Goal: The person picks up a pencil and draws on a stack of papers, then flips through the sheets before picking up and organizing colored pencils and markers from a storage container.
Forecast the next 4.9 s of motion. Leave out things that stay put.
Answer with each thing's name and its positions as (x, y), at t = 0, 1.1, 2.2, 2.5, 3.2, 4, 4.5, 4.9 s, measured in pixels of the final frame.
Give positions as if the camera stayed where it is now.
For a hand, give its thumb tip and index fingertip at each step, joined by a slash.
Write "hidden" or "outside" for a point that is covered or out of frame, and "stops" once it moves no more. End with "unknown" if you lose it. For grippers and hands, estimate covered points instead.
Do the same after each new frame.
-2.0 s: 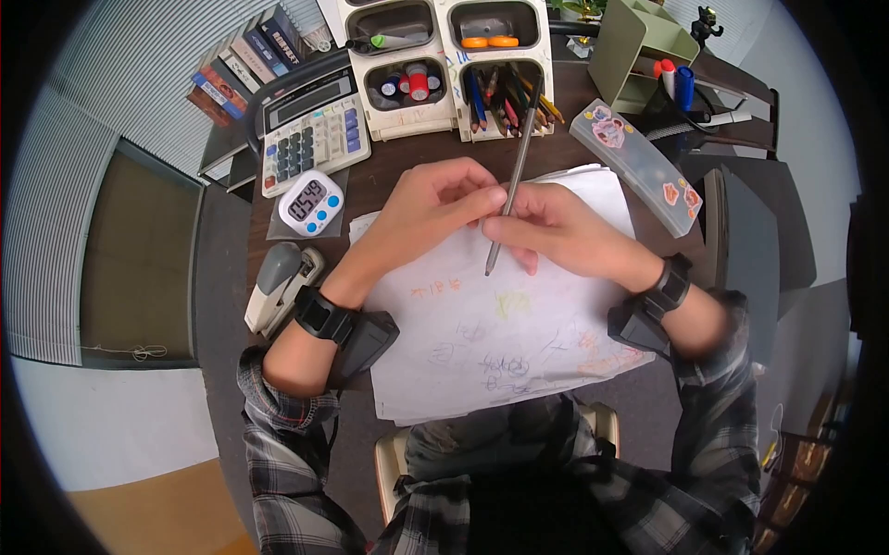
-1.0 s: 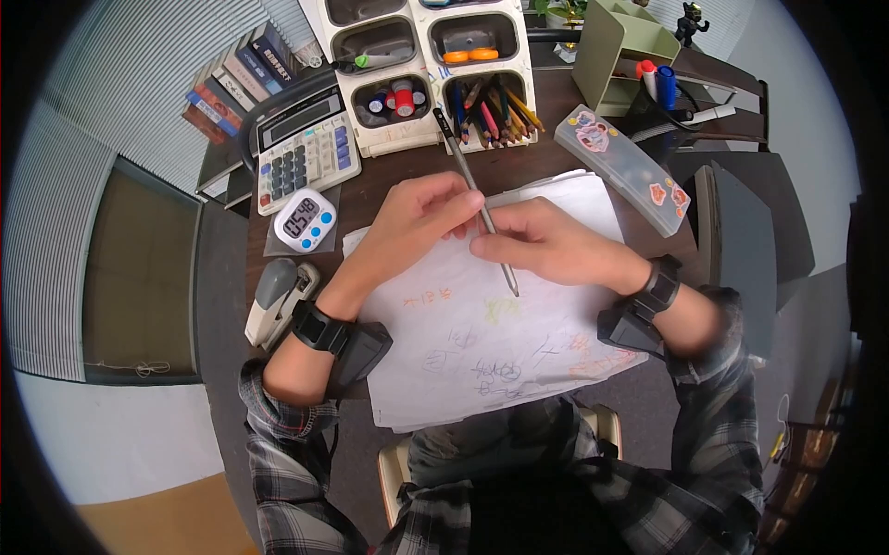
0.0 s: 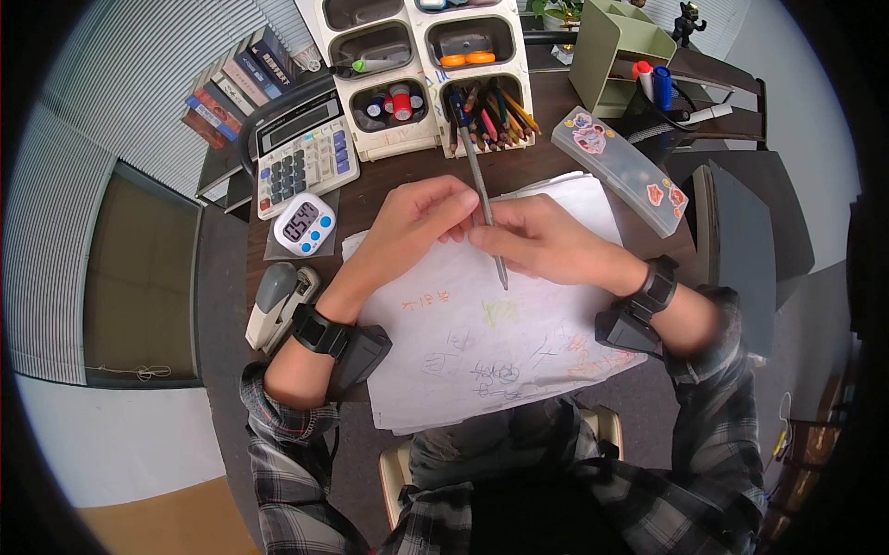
gray pencil with black end: (483, 196) (491, 193) (499, 177) (494, 186) (504, 170) (495, 184) (496, 179) (499, 178)
right hand: (474, 236)/(486, 254) (479, 229)/(484, 250) (486, 209)/(497, 242) (483, 218)/(498, 250) (494, 204)/(502, 230) (489, 222)/(500, 241) (486, 216)/(501, 234) (490, 212)/(499, 231)

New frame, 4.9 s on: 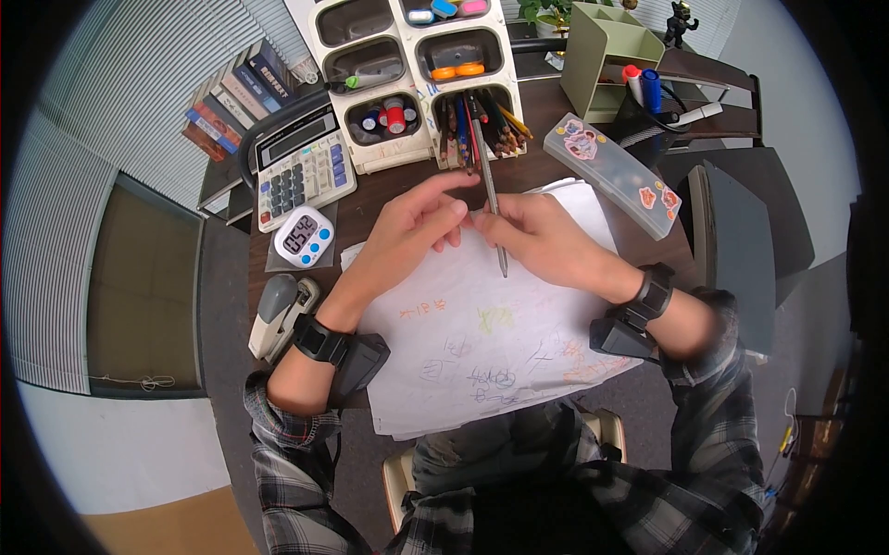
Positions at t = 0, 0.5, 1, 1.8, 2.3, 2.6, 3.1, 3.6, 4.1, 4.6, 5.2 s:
gray pencil with black end: (490, 187) (488, 187) (482, 195) (566, 119) (540, 128) (535, 134) (528, 138) (520, 145) (483, 196) (487, 198) (493, 184)
left hand: (458, 203)/(468, 177) (464, 199)/(473, 162) (469, 197)/(478, 165) (478, 197)/(487, 161) (451, 189)/(447, 153) (448, 188)/(438, 138) (462, 203)/(445, 135) unknown
right hand: (482, 221)/(492, 239) (483, 224)/(482, 239) (479, 235)/(486, 244) (550, 137)/(542, 160) (527, 154)/(517, 158) (523, 159)/(512, 161) (515, 166)/(504, 161) (509, 179)/(502, 184) (487, 226)/(511, 242) (490, 224)/(520, 243) (494, 207)/(517, 227)

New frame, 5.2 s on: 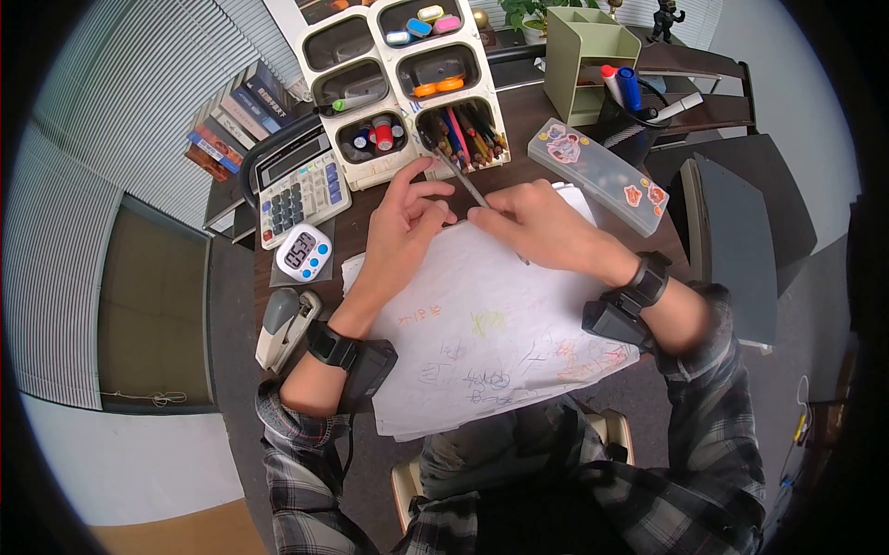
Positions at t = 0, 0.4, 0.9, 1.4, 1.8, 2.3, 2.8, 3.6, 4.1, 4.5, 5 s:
gray pencil with black end: (475, 194) (478, 192) (482, 189) (472, 191) (473, 186) (474, 178) (477, 177) (482, 167) (481, 170) (475, 181) (477, 176)
right hand: (476, 216)/(502, 234) (479, 213)/(500, 228) (481, 206)/(504, 222) (474, 218)/(502, 231) (478, 211)/(507, 223) (476, 202)/(511, 219) (479, 199)/(509, 215) (484, 189)/(512, 208) (483, 191)/(511, 209) (481, 204)/(508, 215) (483, 199)/(512, 212)

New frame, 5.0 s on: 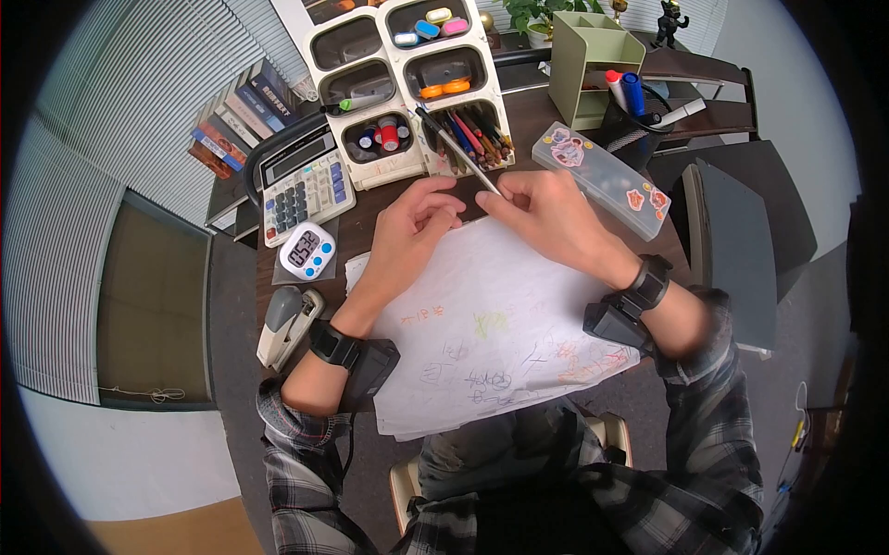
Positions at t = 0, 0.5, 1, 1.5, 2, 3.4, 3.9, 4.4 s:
gray pencil with black end: (482, 178) (487, 170) (488, 173) (491, 186) (489, 194) (480, 175) (473, 173) (471, 168)
right hand: (488, 201)/(516, 214) (490, 194)/(515, 209) (491, 194)/(516, 210) (485, 202)/(510, 225) (482, 201)/(501, 237) (498, 177)/(480, 196) (489, 193)/(490, 236) (491, 192)/(489, 226)

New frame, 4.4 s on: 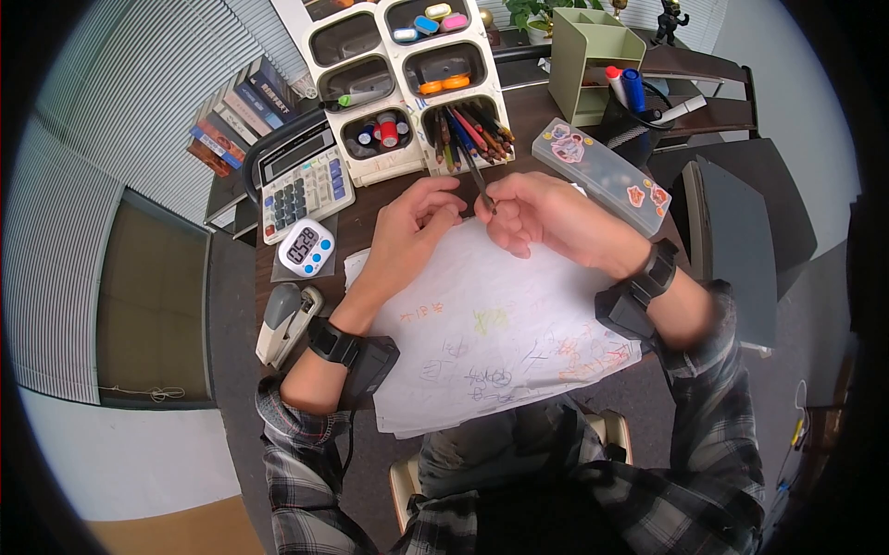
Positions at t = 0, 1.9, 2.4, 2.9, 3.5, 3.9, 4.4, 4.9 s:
gray pencil with black end: (471, 164) (464, 144) (462, 144) (462, 143) (464, 145) (473, 157) (473, 222) (513, 180)
right hand: (492, 188)/(490, 222) (494, 170)/(477, 187) (496, 167)/(488, 177) (496, 167)/(490, 172) (492, 172)/(487, 174) (492, 174)/(479, 194) (480, 263)/(482, 278) (489, 247)/(478, 262)

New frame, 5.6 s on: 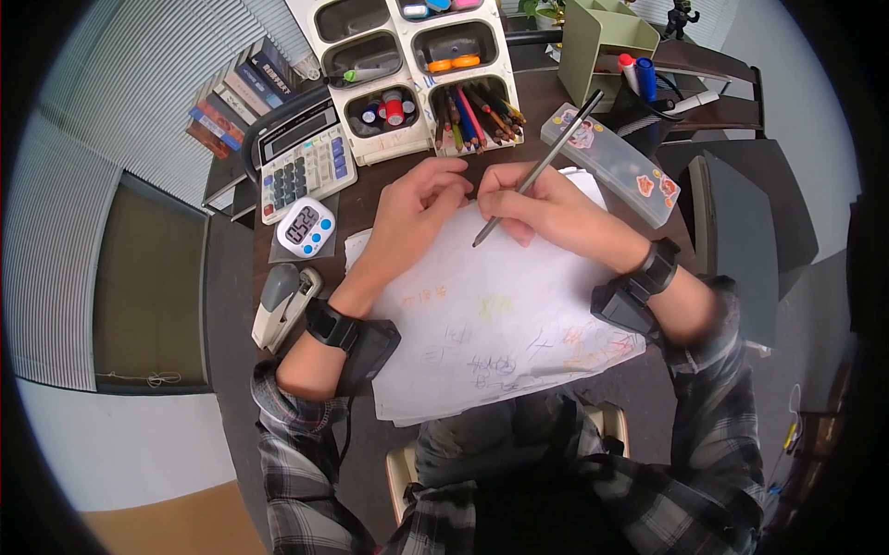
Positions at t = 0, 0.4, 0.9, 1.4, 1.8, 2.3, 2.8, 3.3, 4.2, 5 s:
gray pencil with black end: (539, 168) (533, 185) (521, 195) (554, 231) (578, 308) (595, 316) (605, 290) (595, 298) (637, 365) (673, 373)
sheaf of scribbled white papers: (489, 298) (489, 298) (489, 298) (489, 298) (489, 298) (489, 298) (489, 298) (489, 298) (487, 250) (521, 197)
left hand: (456, 191)/(462, 169) (457, 190)/(462, 169) (455, 190)/(462, 168) (453, 188)/(460, 169) (449, 186)/(457, 168) (446, 186)/(453, 170) (448, 189)/(453, 171) (443, 190)/(452, 177) (359, 145)/(380, 136) (284, 316)/(289, 277)
right hand: (487, 203)/(489, 219) (479, 222)/(485, 238) (479, 237)/(476, 242) (496, 258)/(495, 263) (515, 316)/(511, 308) (521, 326)/(518, 321) (525, 305)/(531, 308) (566, 262)/(529, 267) (595, 332)/(599, 319) (622, 317)/(620, 315)

